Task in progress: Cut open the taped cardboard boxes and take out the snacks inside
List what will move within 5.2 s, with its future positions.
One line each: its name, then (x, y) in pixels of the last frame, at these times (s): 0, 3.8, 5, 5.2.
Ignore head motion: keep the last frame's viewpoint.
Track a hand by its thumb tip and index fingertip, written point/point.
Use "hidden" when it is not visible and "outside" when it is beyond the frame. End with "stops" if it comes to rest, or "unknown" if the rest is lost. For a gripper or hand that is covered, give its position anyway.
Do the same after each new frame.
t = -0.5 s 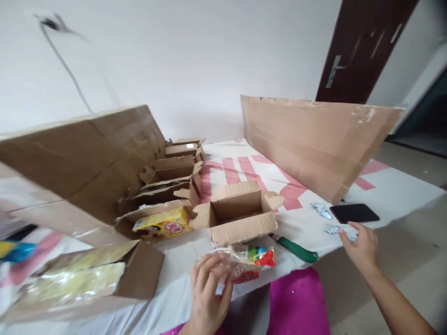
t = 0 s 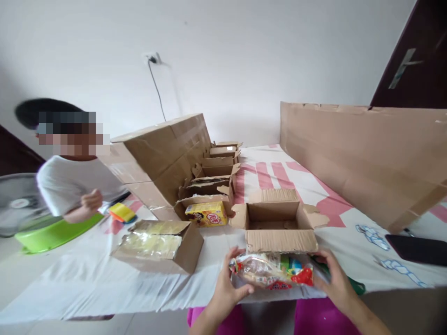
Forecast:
open empty cardboard box: (275, 226) (220, 230) (220, 202) (216, 201)
clear snack packet with red trim: (272, 271) (229, 278) (229, 229) (223, 225)
left hand: (252, 287)/(237, 249) (219, 288)/(195, 264) (217, 236)/(202, 227) (214, 234)/(201, 226)
right hand: (309, 272)/(310, 252) (251, 271)/(246, 248) (248, 229)/(250, 219) (242, 225)/(245, 215)

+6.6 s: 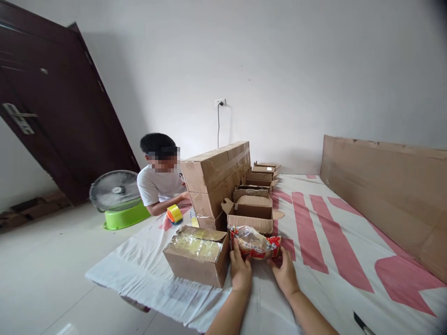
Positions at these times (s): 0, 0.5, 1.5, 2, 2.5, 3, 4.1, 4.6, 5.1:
clear snack packet with red trim: (254, 243) (243, 239) (242, 247) (242, 247) (242, 247) (237, 242) hidden (237, 250) (237, 250)
small cardboard box with yellow tape: (197, 255) (197, 255) (197, 257) (236, 312) (291, 319) (297, 302) (315, 305) stops
green utility knife: (365, 326) (365, 326) (365, 326) (365, 326) (365, 326) (365, 326) (365, 326) (365, 326) outside
left hand: (244, 253)/(234, 238) (251, 264)/(237, 247) (166, 244)/(165, 241) (201, 279)/(210, 273) (250, 265)/(250, 254) (233, 246)/(225, 238) unknown
right hand: (270, 256)/(276, 245) (259, 276)/(259, 252) (268, 266)/(270, 271) (264, 278)/(267, 269) outside/(342, 311) outside/(349, 306) outside/(356, 314) outside/(368, 314) outside/(391, 328)

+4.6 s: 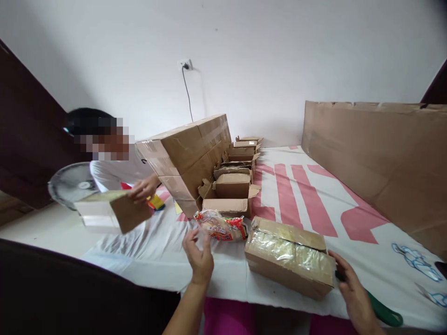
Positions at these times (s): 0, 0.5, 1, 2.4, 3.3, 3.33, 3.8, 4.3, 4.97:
small cardboard box with yellow tape: (288, 256) (290, 257) (286, 258) (287, 259) (290, 259) (290, 259) (289, 260) (291, 262) (296, 265)
green utility knife: (376, 306) (347, 266) (260, 242) (279, 251) (285, 250) (284, 248) (270, 241) (269, 237) (320, 253)
left hand: (209, 236)/(200, 229) (276, 271)/(283, 255) (269, 271)/(272, 257) (261, 241)/(253, 228) (262, 244)/(253, 231) (262, 243)/(253, 231) (263, 244)/(252, 232) (265, 244)/(253, 232) (263, 245)/(255, 236)
right hand: (336, 279)/(331, 255) (351, 270)/(347, 260) (295, 245)/(276, 232) (289, 241)/(278, 231) (303, 237)/(293, 242) (303, 235)/(291, 238) (284, 235)/(277, 238) (282, 234)/(278, 238) unknown

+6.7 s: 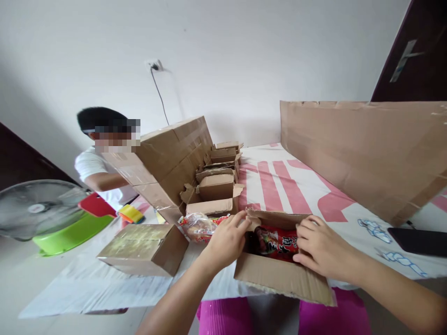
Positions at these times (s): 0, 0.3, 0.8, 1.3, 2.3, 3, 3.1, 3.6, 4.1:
small cardboard box with yellow tape: (281, 257) (282, 253) (284, 255) (284, 255) (282, 258) (281, 254) (281, 252) (279, 246) (279, 246)
red snack packet: (277, 244) (277, 244) (277, 244) (277, 244) (275, 247) (317, 227) (329, 226) (293, 287) (281, 243)
green utility knife: (344, 253) (354, 258) stops
left hand: (240, 234)/(253, 227) (242, 238)/(248, 242) (240, 240)/(248, 222) (262, 256)/(255, 231) (267, 308)/(258, 243) (262, 288)/(248, 231) (263, 284)/(251, 230) (267, 327)/(249, 261) (249, 261)/(246, 246)
right hand: (292, 253)/(302, 253) (322, 242)/(319, 243) (332, 243)/(317, 235) (305, 260)/(301, 219) (294, 262)/(288, 241) (327, 245)/(326, 228) (335, 247)/(334, 233) (322, 303)/(322, 274) (311, 252)/(308, 231)

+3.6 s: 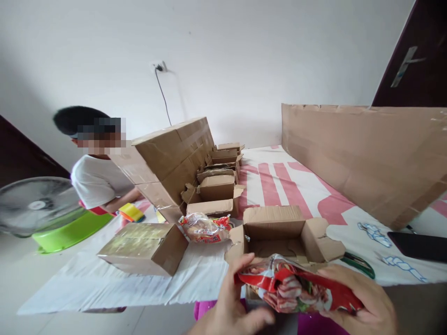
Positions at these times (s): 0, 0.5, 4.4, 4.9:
small cardboard box with yellow tape: (279, 247) (279, 247) (277, 236) (274, 239)
red snack packet: (293, 287) (280, 240) hidden (294, 282)
left hand: (267, 327)/(250, 261) (249, 261)/(246, 246) (242, 250)/(236, 248) (240, 250)/(237, 252)
right hand: (321, 305)/(322, 276) (311, 254)/(308, 233) unknown

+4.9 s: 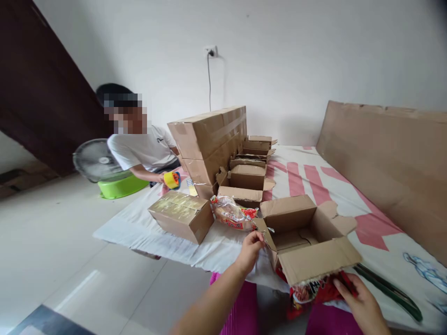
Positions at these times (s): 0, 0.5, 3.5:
small cardboard box with yellow tape: (305, 241) (310, 228) (310, 228)
red snack packet: (318, 289) (317, 280) (321, 280)
left hand: (267, 241)/(262, 242) (309, 313)/(303, 313) (304, 295)/(301, 291)
right hand: (335, 277)/(335, 276) (337, 279)/(340, 271) outside

